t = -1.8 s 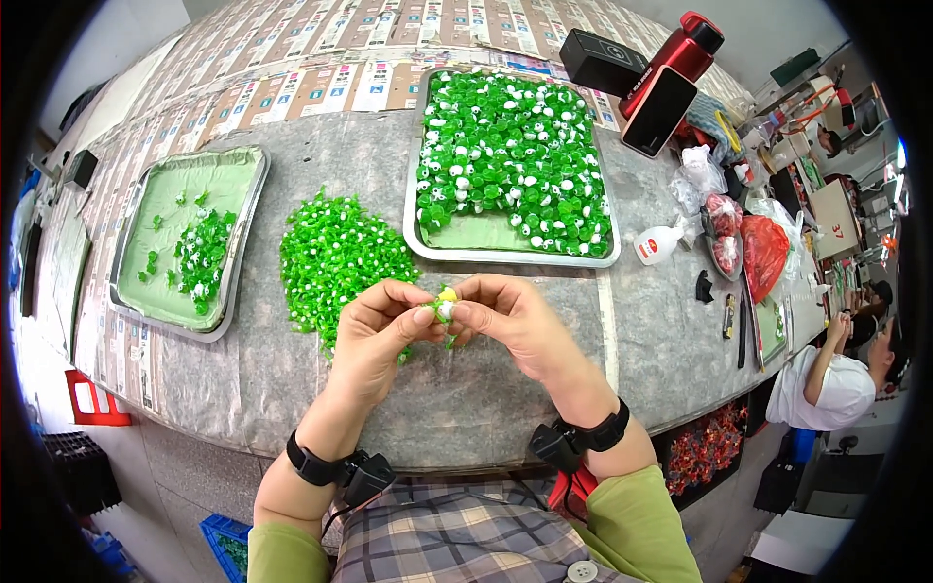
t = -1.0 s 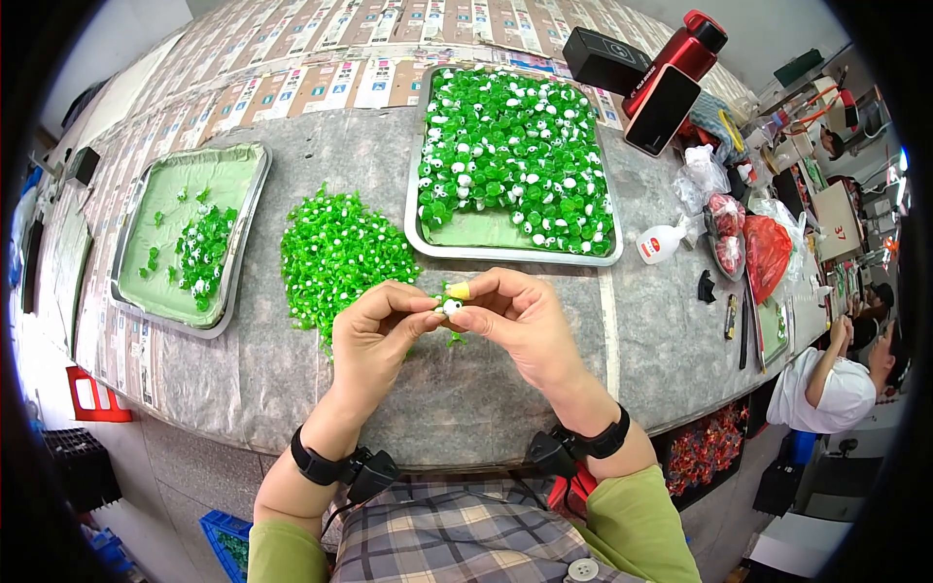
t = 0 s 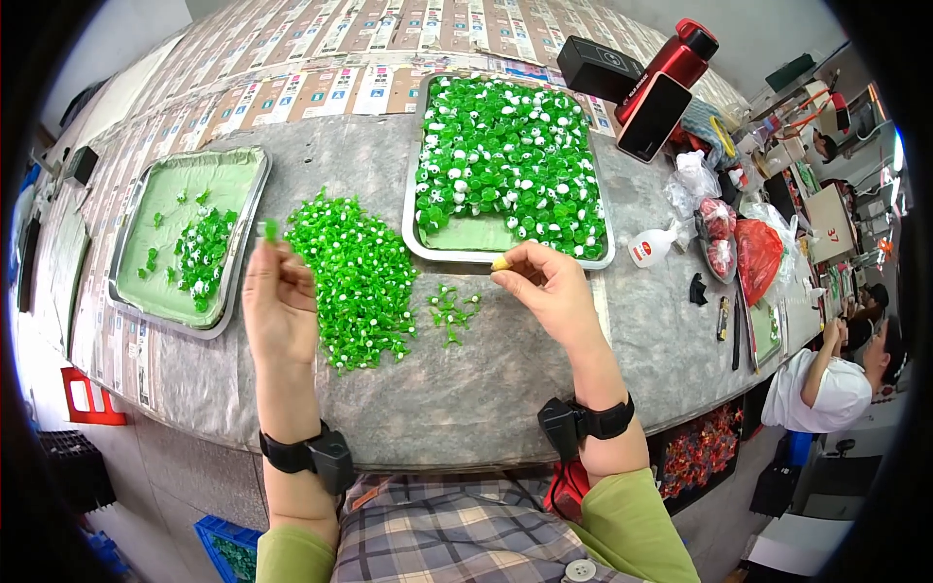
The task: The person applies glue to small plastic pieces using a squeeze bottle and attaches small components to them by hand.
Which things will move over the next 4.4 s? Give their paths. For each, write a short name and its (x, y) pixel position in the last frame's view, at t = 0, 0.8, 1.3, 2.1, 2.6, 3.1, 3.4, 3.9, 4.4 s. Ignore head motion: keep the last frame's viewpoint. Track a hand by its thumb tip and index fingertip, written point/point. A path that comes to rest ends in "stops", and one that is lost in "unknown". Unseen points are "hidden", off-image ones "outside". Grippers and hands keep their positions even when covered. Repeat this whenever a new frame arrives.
white glue squeeze bottle: (652, 246) (652, 246) (652, 246) (678, 219) (580, 299) (535, 312) (548, 306) (554, 307) (537, 309)
small green plastic toy body: hidden (450, 300) (443, 302) (426, 290) (431, 303) stops
left hand: (259, 248)/(273, 245) (455, 331)/(444, 289) (429, 305)/(433, 296) (413, 296)/(429, 274) (415, 303)/(419, 300) (418, 305)/(419, 301) (418, 304)/(419, 302) (418, 305)/(418, 299) (416, 307)/(415, 289)
right hand: (502, 271)/(503, 265) (462, 306)/(466, 297) (459, 315)/(459, 307) (670, 214)/(676, 202) (559, 335)/(605, 264) (493, 348)/(551, 283) (503, 340)/(561, 283) (519, 336)/(573, 280) (500, 338)/(553, 281)

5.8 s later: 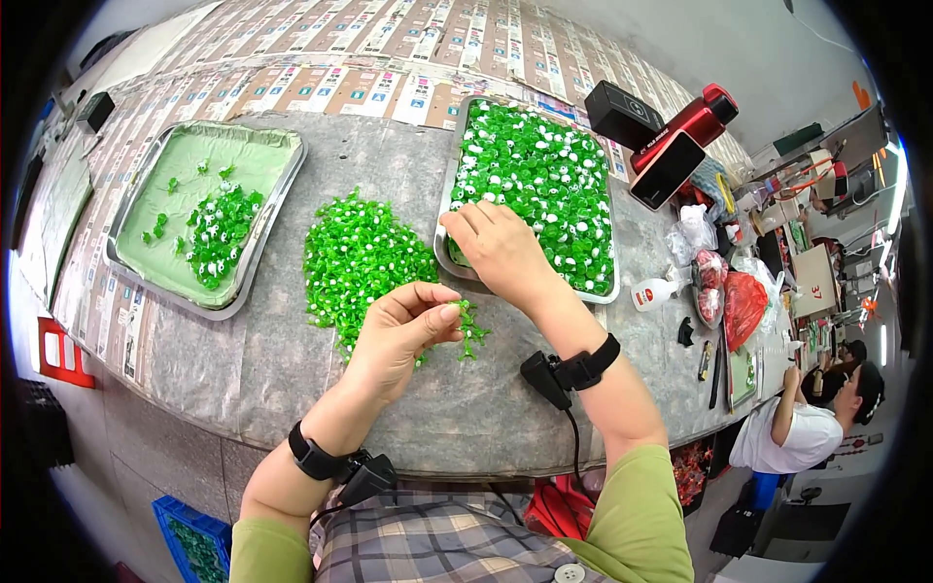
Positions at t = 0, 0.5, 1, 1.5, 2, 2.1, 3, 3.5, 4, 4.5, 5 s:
small green plastic toy body: (462, 308) (469, 317) (466, 320) (468, 323) (472, 332) (473, 333) (470, 330) (465, 322) (473, 327) (474, 348) (416, 292)
green and white toy head: hidden (482, 316) (475, 320) (482, 321) (482, 330) (484, 332) (480, 328) (475, 317) (483, 324) (484, 343) (420, 281)
left hand: (450, 307)/(452, 298) (459, 317)/(464, 309) (454, 317)/(454, 310) (456, 320)/(458, 311) (465, 336)/(464, 327) (467, 340)/(466, 330) (464, 339)/(461, 330) (460, 325)/(455, 319) (464, 326)/(464, 332) (466, 341)/(467, 348) (404, 292)/(411, 290)
right hand: (466, 240)/(455, 223) (494, 319)/(494, 289) (485, 330)/(481, 307) (496, 331)/(494, 309) (497, 332)/(484, 308) (497, 335)/(482, 312) (493, 329)/(475, 315) (505, 319)/(490, 298) (494, 335)/(488, 310) (493, 349)/(487, 327) (516, 318)/(514, 310)

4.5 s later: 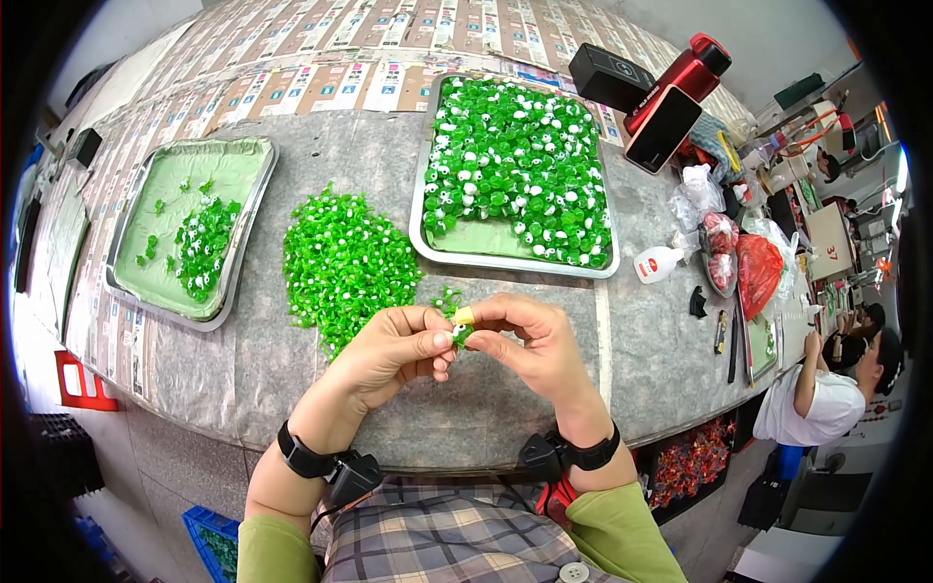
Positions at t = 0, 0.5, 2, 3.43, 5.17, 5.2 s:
white glue squeeze bottle: (656, 262) (656, 262) (657, 259) (556, 310) (658, 268) (658, 268)
small green plastic toy body: (453, 340) (386, 284) hidden hidden hidden hidden
green and white toy head: (464, 334) (389, 273) hidden hidden hidden hidden
left hand: (444, 333)/(448, 340) (373, 286)/(381, 284) (410, 295)/(413, 288) (417, 302)/(422, 303) (415, 298)/(419, 287) (414, 298)/(419, 288)
right hand: (473, 340)/(466, 316) (500, 304)/(497, 294) (644, 263)/(661, 249) (530, 338)/(578, 287) (682, 244)/(703, 233) (686, 236)/(708, 224)

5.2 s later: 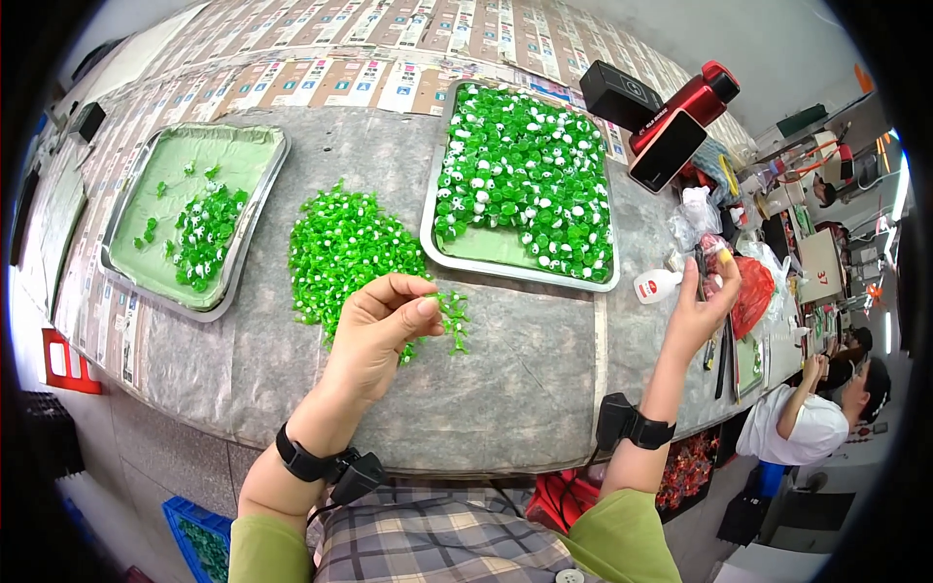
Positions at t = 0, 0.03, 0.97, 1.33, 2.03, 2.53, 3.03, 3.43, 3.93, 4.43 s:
small green plastic toy body: (439, 300) (438, 302) (447, 307) (459, 324) (460, 321) (462, 330) (452, 316) hidden hidden hidden
green and white toy head: hidden hidden (469, 303) (472, 325) (474, 319) (473, 328) (463, 309) hidden hidden hidden
small green plastic toy body: hidden hidden hidden hidden hidden hidden hidden (465, 311) (478, 329) (446, 310)
left hand: (425, 301)/(429, 291) (425, 301)/(428, 291) (432, 306)/(436, 299) (446, 322)/(449, 313) (446, 318)/(444, 308) (456, 338)/(454, 325) (446, 319)/(443, 309) (212, 235)/(235, 208) (463, 344)/(480, 324) (439, 309)/(434, 298)
right hand: (681, 262)/(701, 252) (685, 254)/(707, 244) (477, 314)/(481, 282) (475, 337)/(472, 311) (481, 329)/(482, 307) (483, 331)/(471, 308) (490, 316)/(473, 300) (475, 315)/(483, 311) (476, 334)/(472, 335) (666, 284)/(692, 275)

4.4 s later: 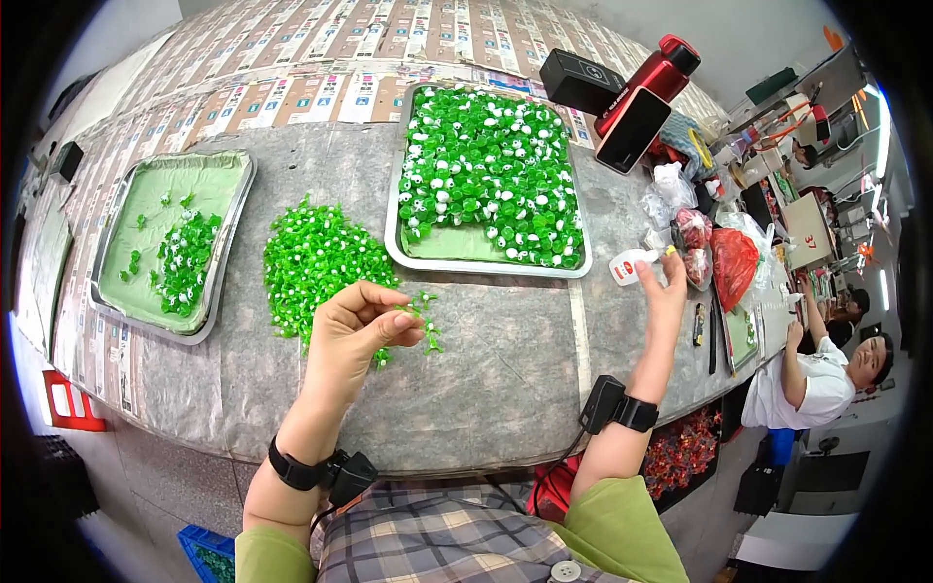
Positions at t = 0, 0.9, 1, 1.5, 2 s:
white glue squeeze bottle: (631, 265) (544, 310) (535, 313) (513, 314) (524, 307)
right hand: (643, 264)/(670, 252) (530, 344)/(572, 280) (500, 351)/(552, 290) (477, 345)/(531, 290) (494, 335)/(539, 283)

